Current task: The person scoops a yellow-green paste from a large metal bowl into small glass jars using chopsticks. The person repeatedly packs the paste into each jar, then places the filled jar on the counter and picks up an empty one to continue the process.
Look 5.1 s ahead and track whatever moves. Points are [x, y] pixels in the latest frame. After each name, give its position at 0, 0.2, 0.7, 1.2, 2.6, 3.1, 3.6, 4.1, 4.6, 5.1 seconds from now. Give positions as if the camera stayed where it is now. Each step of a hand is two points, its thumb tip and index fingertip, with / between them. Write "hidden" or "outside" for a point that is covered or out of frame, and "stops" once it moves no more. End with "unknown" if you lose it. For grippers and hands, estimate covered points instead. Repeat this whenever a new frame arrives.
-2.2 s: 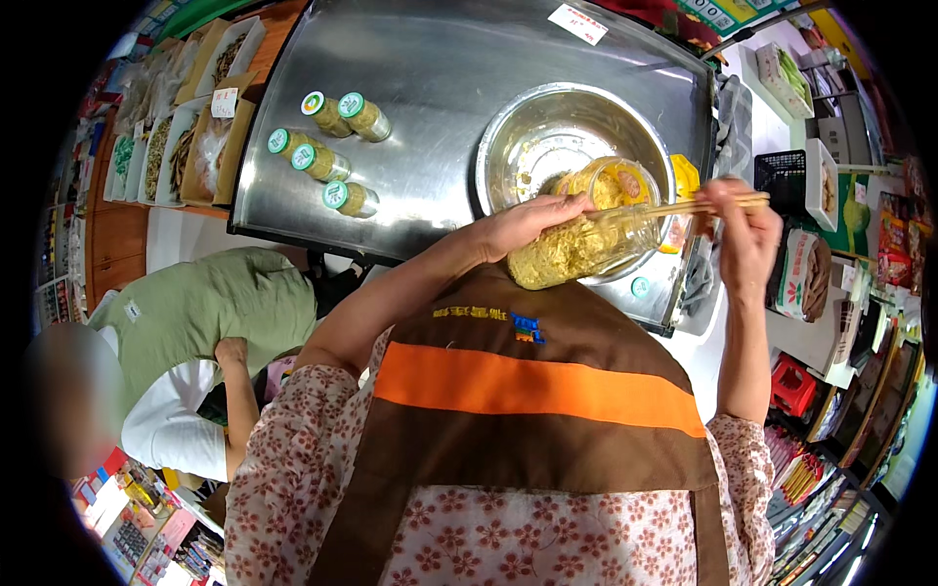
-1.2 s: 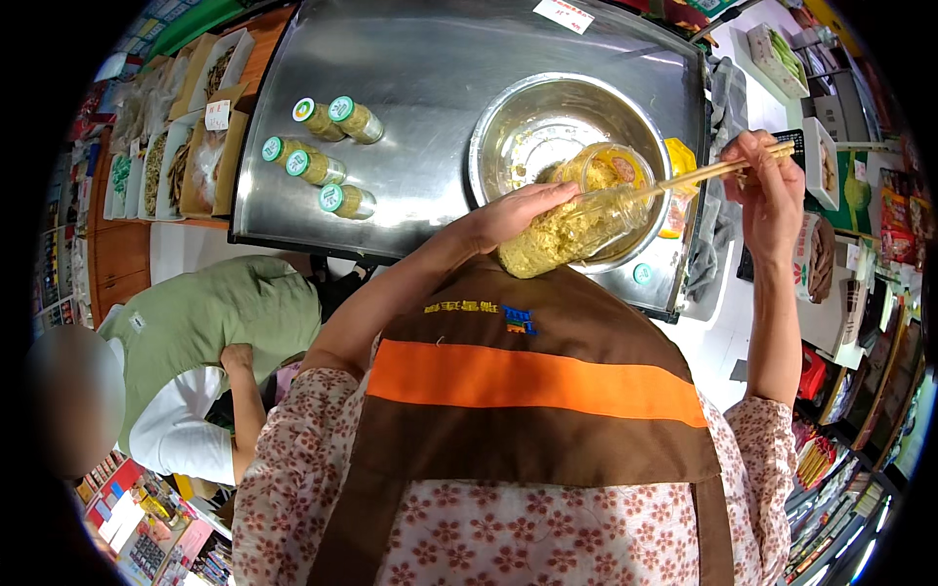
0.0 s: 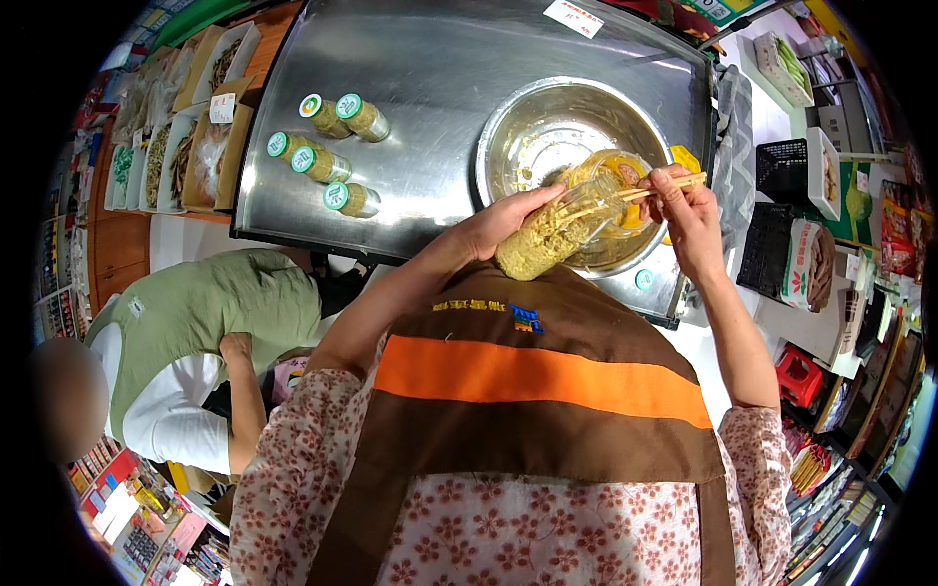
pair of wooden chopsticks: [633, 195] [657, 177] [652, 167] [629, 175] [635, 182] [633, 169] [618, 175] [658, 163] [646, 170] [638, 187]
left hand: [557, 185]/[586, 207] [553, 184]/[582, 205] [552, 185]/[583, 206] [546, 182]/[581, 210] [570, 190]/[592, 229] [558, 178]/[588, 230] [552, 180]/[581, 228] [534, 247]/[553, 196] [552, 266]/[561, 204] [558, 273]/[567, 206]
right hand: [664, 173]/[646, 185] [710, 151]/[688, 162] [704, 133]/[684, 136] [666, 131]/[652, 141] [649, 139]/[643, 161] [656, 129]/[648, 150] [641, 147]/[629, 163] [701, 138]/[672, 149] [691, 134]/[667, 150] [681, 144]/[659, 163]

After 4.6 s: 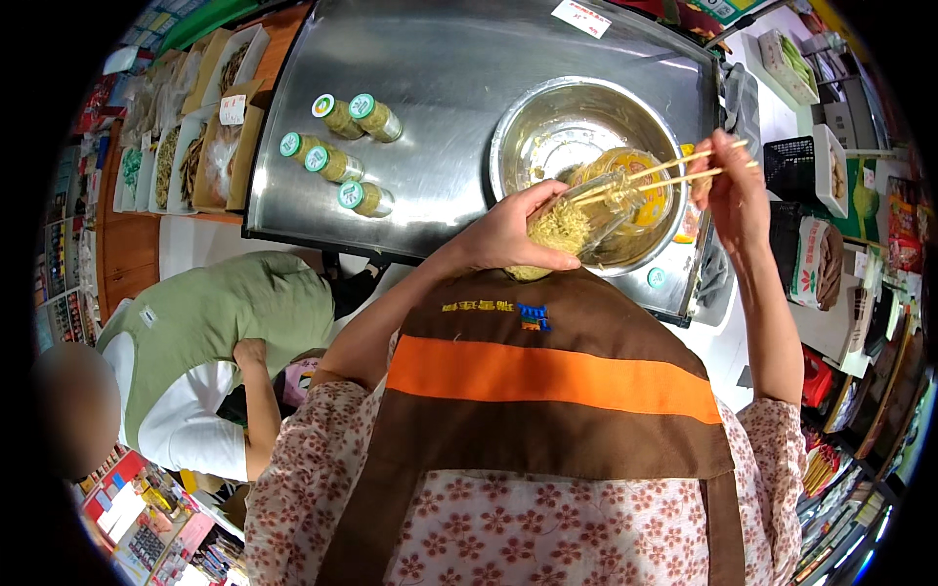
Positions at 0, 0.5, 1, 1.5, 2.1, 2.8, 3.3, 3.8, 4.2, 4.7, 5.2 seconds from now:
open glass jar of paste: [572, 224] [580, 230] [583, 226] [530, 197] [534, 223] [539, 217] [543, 208] [531, 196] [541, 195] [574, 205] [583, 207]
pair of wooden chopsticks: [667, 174] [659, 191] [662, 189] [714, 187] hidden hidden hidden [631, 195] [631, 195] hidden hidden
clear plastic tub with orange label: [627, 188] [627, 188] [627, 188] [627, 188] [629, 202] [639, 200] [634, 203] [631, 198] [632, 202] [660, 203] [660, 203]
left hand: [575, 269]/[584, 207] [581, 276]/[589, 209] [573, 275]/[579, 207] [546, 236]/[536, 181] [556, 244]/[543, 187] [557, 251]/[549, 192] [559, 252]/[550, 189] [544, 242]/[536, 196] [554, 241]/[546, 195] [571, 245]/[570, 192] [571, 246]/[572, 191]
right hand: [713, 140]/[689, 156] [703, 150]/[681, 168] [700, 159]/[677, 176] [735, 165]/[722, 174] [638, 208]/[632, 187] [619, 207]/[617, 189] [634, 216]/[636, 199] [602, 208]/[606, 195] [614, 227]/[620, 217] [636, 212]/[634, 193] [677, 217]/[672, 200]

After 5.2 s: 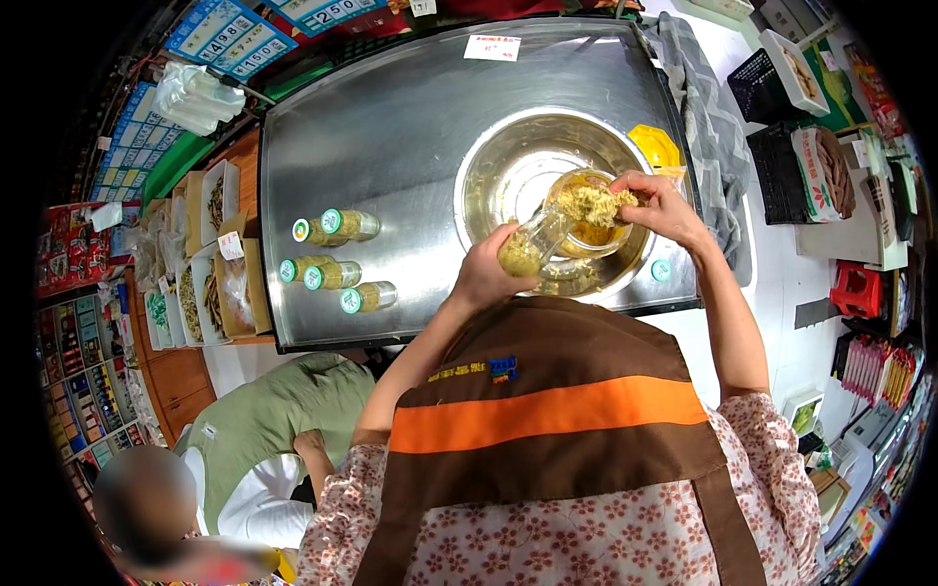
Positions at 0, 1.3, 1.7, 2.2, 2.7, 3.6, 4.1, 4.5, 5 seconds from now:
open glass jar of paste: [535, 240] [575, 232] [566, 230] [564, 234] [569, 254] [504, 247] [560, 225] [569, 242] [568, 242]
clear plastic tub with orange label: [589, 212] [589, 212] [589, 212] [589, 212] [589, 212] [574, 217] [563, 222] stops
left hand: [535, 280]/[521, 230] [571, 274]/[551, 221] [564, 275]/[545, 223] [563, 272]/[546, 220] [563, 289]/[552, 232] [520, 283]/[499, 235] [564, 270]/[550, 214] [566, 284]/[554, 227] [566, 284]/[550, 225]
right hand: [623, 211]/[613, 197] [610, 205]/[612, 202] [615, 208]/[598, 191] [606, 209]/[595, 195] [610, 265]/[586, 248] [590, 203]/[583, 197] [622, 177]/[616, 164] [607, 219]/[594, 198] [610, 208]/[607, 201]

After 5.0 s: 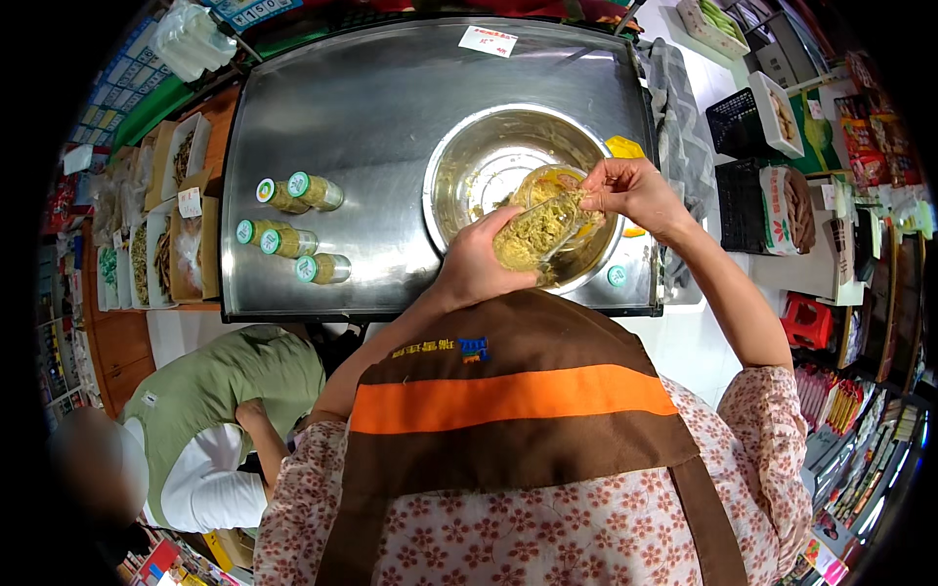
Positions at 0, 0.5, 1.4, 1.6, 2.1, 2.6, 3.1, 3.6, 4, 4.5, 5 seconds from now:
open glass jar of paste: [538, 231] [536, 228] [539, 243] [526, 236] [485, 223] [492, 227] [524, 238] [543, 249] [543, 259] [533, 262] [531, 259]
pair of wooden chopsticks: hidden hidden hidden [584, 206] [573, 211] [547, 202] [653, 138] [592, 175] [589, 186] [585, 199] [599, 180]
left hand: [531, 272]/[521, 213] [531, 273]/[524, 217] [532, 283]/[528, 221] [524, 277]/[512, 218] [500, 262]/[488, 217] [506, 264]/[491, 215] [520, 232]/[529, 214] [507, 198]/[542, 212] [514, 213]/[554, 229] [515, 219]/[549, 235] [513, 219]/[547, 233]
right hand: [585, 203]/[582, 196] [593, 207]/[579, 180] [576, 259]/[544, 244] [622, 209]/[598, 208] [589, 215]/[597, 208] [537, 175]/[541, 187] [727, 93]/[696, 119] [655, 75]/[663, 113] [632, 96]/[649, 133] [643, 105]/[656, 144] [651, 95]/[666, 127]

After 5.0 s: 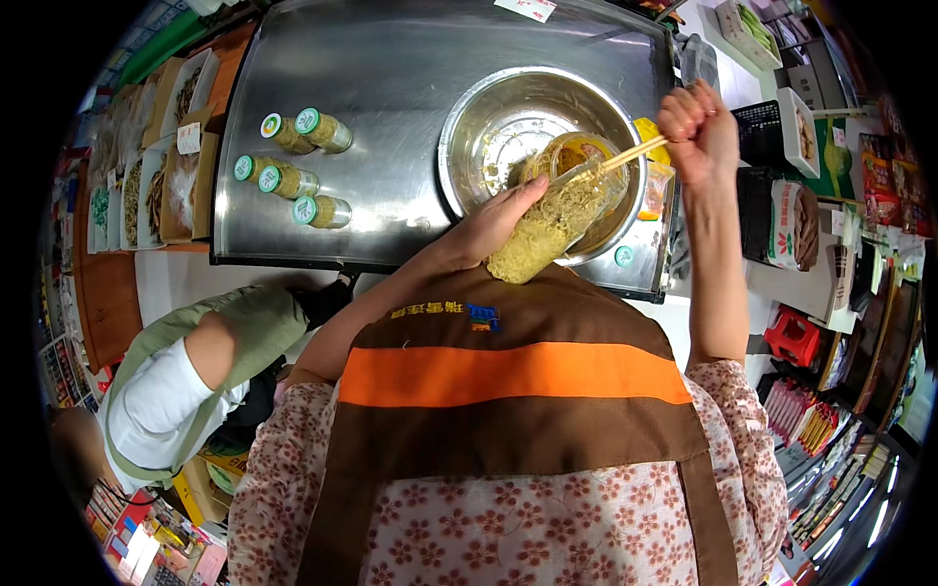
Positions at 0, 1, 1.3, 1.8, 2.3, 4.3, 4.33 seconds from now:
pair of wooden chopsticks: [633, 154] [618, 165] [642, 158] [582, 189] [631, 167] [635, 148] [622, 158]
left hand: [538, 179]/[570, 199] [531, 177]/[566, 194] [527, 172]/[565, 191] [532, 182]/[563, 200] [534, 180]/[567, 196] [544, 266]/[550, 202] [546, 265]/[551, 201]
right hand: [698, 82]/[710, 116] [680, 77]/[697, 114] [726, 99]/[731, 135] [647, 90]/[656, 133] [680, 71]/[698, 111] [697, 78]/[711, 118] [697, 84]/[708, 127]

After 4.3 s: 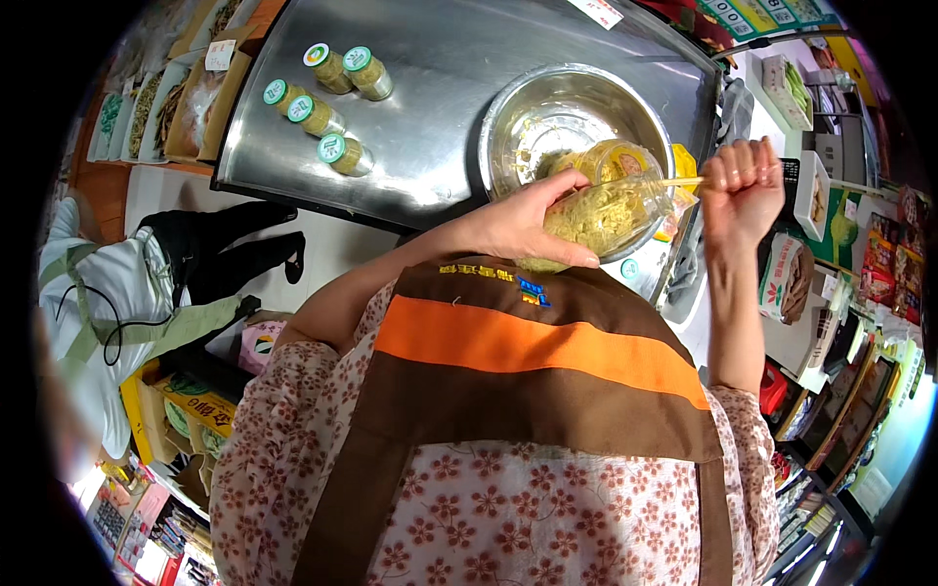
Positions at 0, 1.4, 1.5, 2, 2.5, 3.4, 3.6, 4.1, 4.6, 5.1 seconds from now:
open glass jar of paste: [601, 220] [595, 208] [586, 191] [504, 165] [502, 168] [486, 175] [489, 177] [495, 182] [532, 171] [600, 174]
pair of wooden chopsticks: [674, 182] [677, 202] [688, 177] [639, 176] [615, 176] hidden hidden hidden hidden hidden
clear plastic tub with orange label: [613, 170] [613, 170] [613, 170] [613, 170] [600, 186] [599, 182] [600, 186] [602, 186] [604, 180] [638, 187]
left hand: [592, 264]/[605, 203] [584, 263]/[591, 185] [580, 246]/[579, 169] [513, 213]/[498, 153] [510, 213]/[497, 153] [503, 214]/[481, 147] unknown
right hand: [765, 143]/[763, 182] [789, 178]/[765, 222] [826, 160]/[810, 200] [629, 155]/[629, 167] [590, 200]/[590, 189] [588, 192]/[586, 184] [608, 190]/[605, 182] [588, 187]/[587, 170] [622, 180]/[618, 173] [666, 183]/[675, 162]

